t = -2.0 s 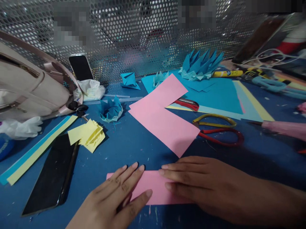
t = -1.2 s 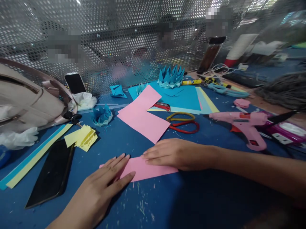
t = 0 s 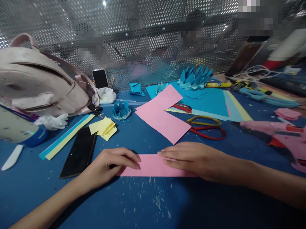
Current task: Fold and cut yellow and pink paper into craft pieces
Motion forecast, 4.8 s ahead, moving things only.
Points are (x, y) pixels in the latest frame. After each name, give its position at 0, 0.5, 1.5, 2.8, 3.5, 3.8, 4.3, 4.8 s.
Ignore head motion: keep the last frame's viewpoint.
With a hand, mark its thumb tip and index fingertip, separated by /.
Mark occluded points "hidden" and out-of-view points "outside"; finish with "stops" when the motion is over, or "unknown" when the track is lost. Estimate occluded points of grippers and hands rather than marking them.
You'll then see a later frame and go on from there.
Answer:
pink paper (long creased piece): (152, 165) (152, 166) (156, 166) (153, 174) (153, 167) (156, 169) (151, 171) (151, 172)
left hand: (127, 160)/(141, 171) (130, 162)/(145, 157) (138, 175)/(152, 169) outside/(151, 178) outside/(156, 179) outside/(158, 180) outside/(157, 180) outside/(154, 178)
right hand: (181, 166)/(162, 163) (184, 164)/(162, 164) (185, 166)/(163, 163) (126, 159)/(112, 159) (194, 166)/(171, 154) (216, 169)/(189, 158) (152, 175)/(140, 164) (134, 166)/(123, 158)

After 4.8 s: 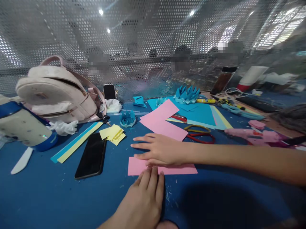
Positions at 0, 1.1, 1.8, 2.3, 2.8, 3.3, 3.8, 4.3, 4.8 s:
pink paper (long creased piece): (160, 168) (169, 169) (168, 166) (168, 161) (169, 176) (166, 171) (162, 169) stops
left hand: (177, 228)/(162, 174) (160, 177)/(161, 165) (151, 167)/(163, 158) (151, 160)/(157, 155) (153, 189)/(158, 185) (182, 216)/(180, 182) (166, 187)/(173, 175) (166, 185)/(172, 172) (165, 184)/(172, 171)
right hand: (146, 163)/(136, 157) (185, 178)/(172, 159) (177, 156)/(173, 157) (184, 148)/(183, 151) (193, 170)/(195, 175) (182, 162)/(189, 166) (179, 159)/(184, 162) (177, 157)/(181, 161) (177, 157)/(181, 161)

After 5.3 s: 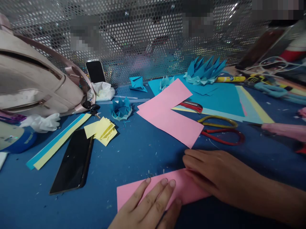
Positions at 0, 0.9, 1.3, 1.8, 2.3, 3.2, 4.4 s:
pink paper (long creased piece): (164, 188) (165, 203) (169, 214) (164, 225) (192, 218) (179, 223) hidden
left hand: (169, 220)/(180, 199) outside/(191, 221) outside outside outside/(211, 228) outside unknown
right hand: (188, 169)/(191, 175) (206, 222)/(192, 218) outside/(194, 224) outside (215, 208)/(195, 214) (207, 200)/(186, 198) unknown

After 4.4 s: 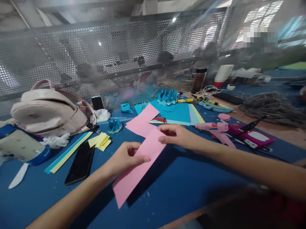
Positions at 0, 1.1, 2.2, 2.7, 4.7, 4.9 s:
pink paper (long creased piece): (140, 165) (141, 183) (141, 184) (142, 179) (139, 159) (139, 159)
left hand: (152, 159)/(149, 158) (136, 152)/(135, 154) (136, 152)/(133, 153) (132, 150)/(124, 155) (132, 151)/(132, 152) (132, 150)/(133, 150)
right hand: (156, 142)/(158, 142) (136, 154)/(140, 157) (136, 152)/(141, 153) (137, 147)/(142, 148) (137, 142)/(140, 143) (137, 143)/(139, 143)

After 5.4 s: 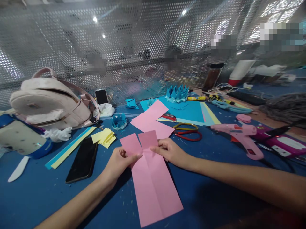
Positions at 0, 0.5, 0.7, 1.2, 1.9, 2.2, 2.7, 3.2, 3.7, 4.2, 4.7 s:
pink paper (long creased piece): (152, 178) (152, 173) (148, 169) (148, 164) (148, 160) (148, 155) (147, 155) (148, 157) (146, 153) (146, 152) (143, 148)
left hand: (144, 154)/(140, 157) (145, 154)/(143, 154) (143, 153)/(139, 155) (143, 155)/(139, 155) (142, 152)/(138, 155) (145, 157)/(144, 156) (144, 153)/(142, 154) (148, 157)/(145, 155) (146, 154)/(143, 152) (148, 159)/(144, 156) (145, 152)/(141, 155)
right hand: (149, 148)/(157, 155) (150, 145)/(158, 153) (149, 148)/(154, 153) (149, 150)/(150, 150) (149, 151)/(150, 147) (149, 147)/(147, 142) (148, 148)/(148, 144) (148, 151)/(151, 149) (147, 151)/(148, 148) (150, 147)/(147, 142) (149, 146)/(146, 141)

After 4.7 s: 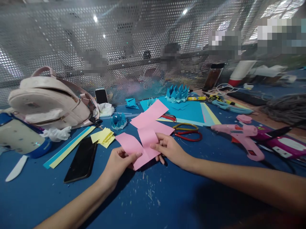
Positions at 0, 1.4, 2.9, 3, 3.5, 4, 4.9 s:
wide pink paper sheet: (160, 128) (160, 128) (162, 177) (160, 177) (157, 179) (151, 172) (149, 173)
left hand: (144, 152)/(140, 155) (150, 158)/(152, 170) (140, 168)/(143, 140) (139, 171)/(144, 148) (138, 183)/(149, 170) (133, 182)/(146, 176) (132, 179)/(144, 175)
right hand: (148, 146)/(145, 141) (146, 152)/(143, 148) (156, 154)/(153, 156) (157, 161)/(151, 156) (170, 179)/(154, 169) (174, 188)/(157, 173) (171, 181)/(155, 173)

